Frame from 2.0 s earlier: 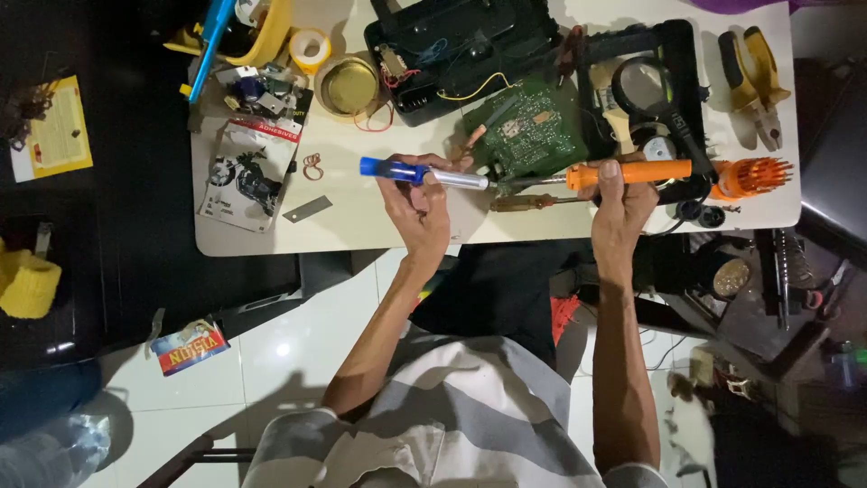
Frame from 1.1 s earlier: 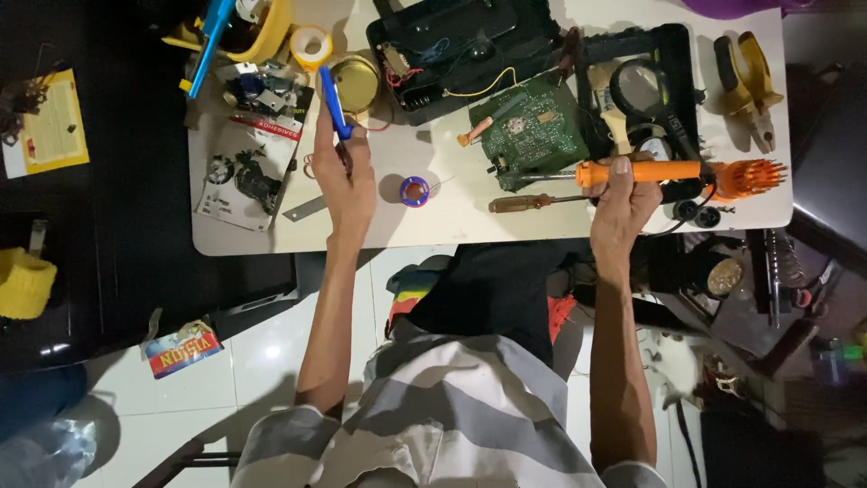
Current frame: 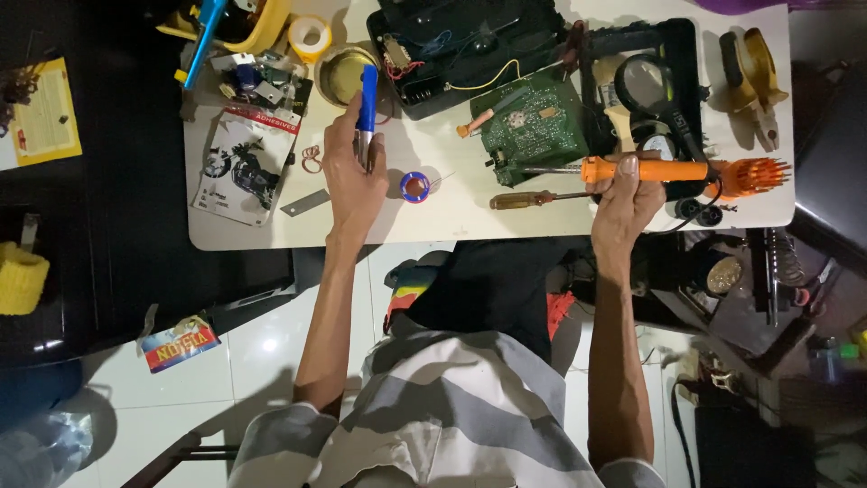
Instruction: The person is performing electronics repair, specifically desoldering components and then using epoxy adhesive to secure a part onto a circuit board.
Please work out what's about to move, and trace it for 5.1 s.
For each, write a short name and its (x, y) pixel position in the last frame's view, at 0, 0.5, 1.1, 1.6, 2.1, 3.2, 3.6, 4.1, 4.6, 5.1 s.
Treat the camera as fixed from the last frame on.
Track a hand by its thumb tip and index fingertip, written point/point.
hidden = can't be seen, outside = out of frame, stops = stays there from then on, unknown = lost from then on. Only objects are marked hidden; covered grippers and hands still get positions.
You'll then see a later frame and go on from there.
blue and silver desoldering pump: (366, 122) (369, 133) (363, 143) (363, 143) (363, 143) (332, 120) (293, 93) (403, 92) (479, 92) (470, 91)
orange soldering iron: (619, 171) (604, 214) (580, 233) (582, 234) (582, 233) (597, 232) (591, 224) (585, 228) (580, 228) (578, 229)
left hand: (380, 136)/(362, 94) (385, 148)/(364, 104) (498, 194)/(485, 160) (498, 188)/(486, 162) (489, 186)/(489, 160) (278, 96)/(339, 158) (235, 53)/(294, 124) (381, 72)/(419, 66) (485, 79)/(499, 58) (490, 84)/(487, 46)
right hand: (632, 160)/(612, 163) (601, 206)/(604, 200) (573, 220)/(580, 220) (572, 221)/(580, 223) (573, 221)/(581, 220) (584, 222)/(591, 213) (579, 217)/(592, 208) (569, 224)/(586, 216) stops

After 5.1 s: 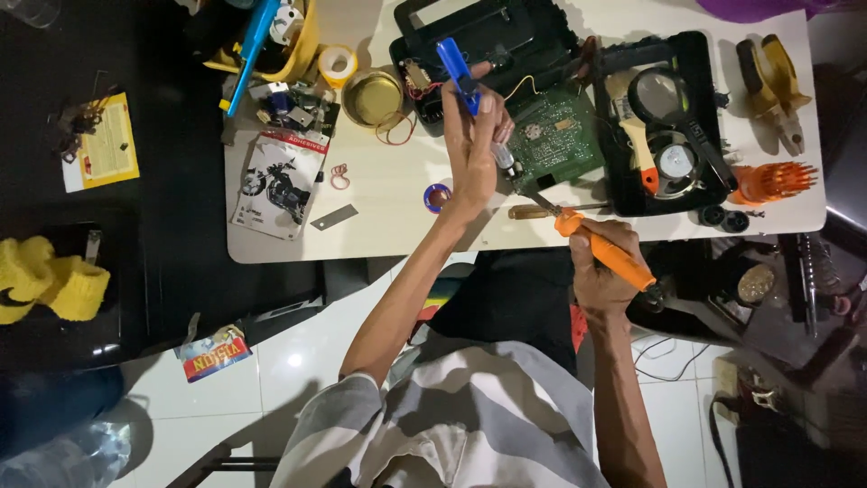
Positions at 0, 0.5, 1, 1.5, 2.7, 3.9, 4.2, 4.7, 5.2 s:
blue and silver desoldering pump: (475, 107) (459, 105) (460, 106) (462, 106) (446, 120) (462, 116) (468, 114) (482, 111) (458, 109)
left hand: (494, 100)/(491, 65) (470, 97)/(465, 66) (475, 98)/(469, 66) (477, 99)/(472, 67) (454, 112)/(447, 84) (475, 110)/(470, 79) (481, 109)/(475, 76) (499, 107)/(498, 83) (469, 103)/(469, 72)

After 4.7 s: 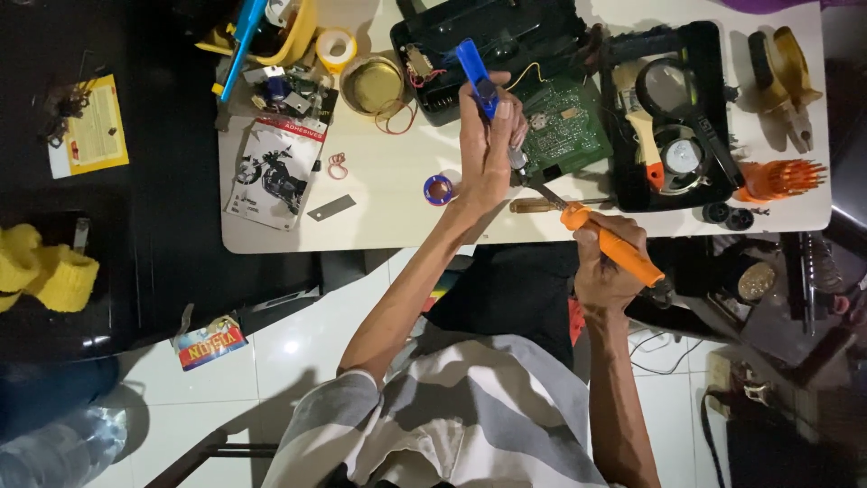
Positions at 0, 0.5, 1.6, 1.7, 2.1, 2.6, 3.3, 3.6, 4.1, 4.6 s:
blue and silver desoldering pump: (492, 106) (467, 103) (369, 122) (373, 127) (381, 130) (391, 129) (403, 129) (401, 127) (415, 132) (415, 136)
orange soldering iron: (596, 232) (600, 232) (619, 239) (624, 242) (745, 265) outside outside outside outside outside
left hand: (509, 103)/(509, 78) (478, 98)/(479, 65) (383, 128)/(379, 102) (387, 130)/(378, 103) (384, 146)/(381, 102) (390, 142)/(400, 99) (402, 134)/(414, 111) (408, 126)/(416, 103) (420, 137)/(431, 110) (419, 135)/(429, 113)
right hand: (580, 225)/(597, 221) (587, 227)/(602, 220) (614, 236)/(629, 222) (620, 231)/(622, 226) (745, 252)/(747, 246) outside outside outside outside outside

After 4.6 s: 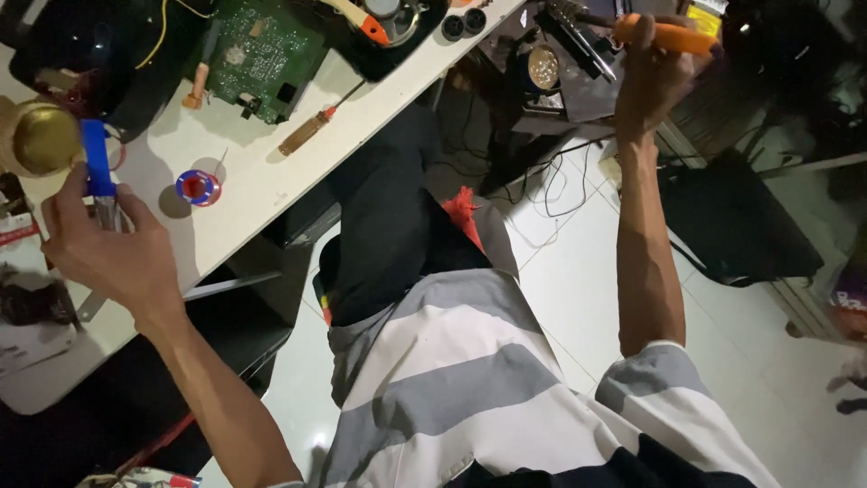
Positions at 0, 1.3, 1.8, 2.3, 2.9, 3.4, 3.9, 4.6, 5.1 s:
blue and silver desoldering pump: (104, 198) (96, 207) (98, 219) (98, 212) (97, 203) (109, 192) (87, 210) (106, 217) (106, 217)
orange soldering iron: (650, 33) (569, 54) stops
left hand: (115, 193)/(89, 167) (109, 203)/(70, 183) (108, 208)/(79, 205) unknown
right hand: (644, 22)/(651, 19) (492, 163)/(494, 155) (405, 248)/(414, 246) (401, 255)/(410, 253) (400, 253)/(410, 252) (402, 253)/(408, 255) stops

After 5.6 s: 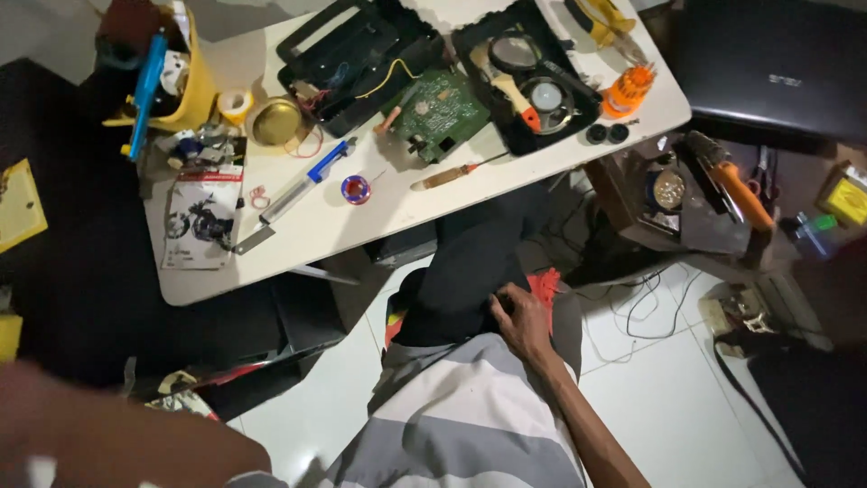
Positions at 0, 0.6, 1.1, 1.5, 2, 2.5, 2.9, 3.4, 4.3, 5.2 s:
paintbrush with orange-tipped wooden handle: (511, 89) (511, 89) (511, 89) (511, 89) (511, 89) (511, 89) (533, 114) (525, 90) (485, 38) (475, 27)

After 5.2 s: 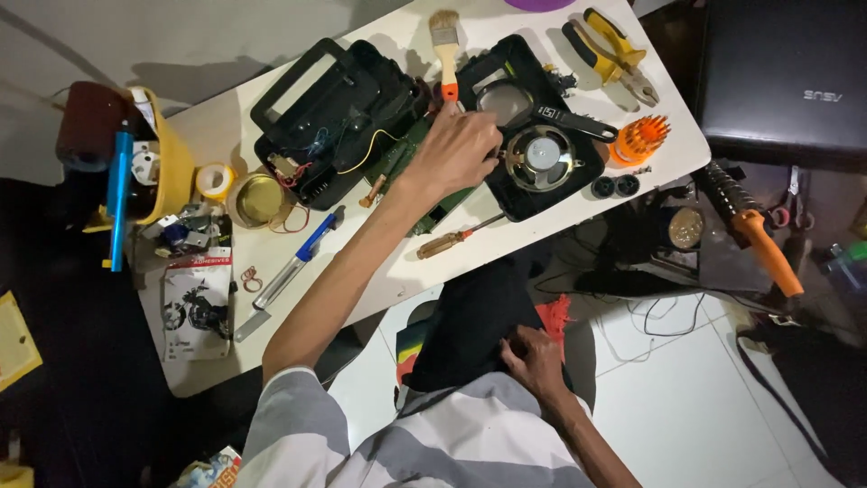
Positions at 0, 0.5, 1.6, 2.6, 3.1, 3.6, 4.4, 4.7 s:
orange soldering iron: (757, 239) (757, 239) (757, 239) (820, 312) (640, 223) (600, 202) (585, 190) (572, 194)
right hand: (504, 343)/(511, 349) (505, 342)/(514, 351) (740, 243)/(761, 246) (824, 309)/(823, 308) (626, 218)/(643, 207) (584, 191)/(596, 184) (568, 179)/(581, 172) (555, 189)/(570, 181)

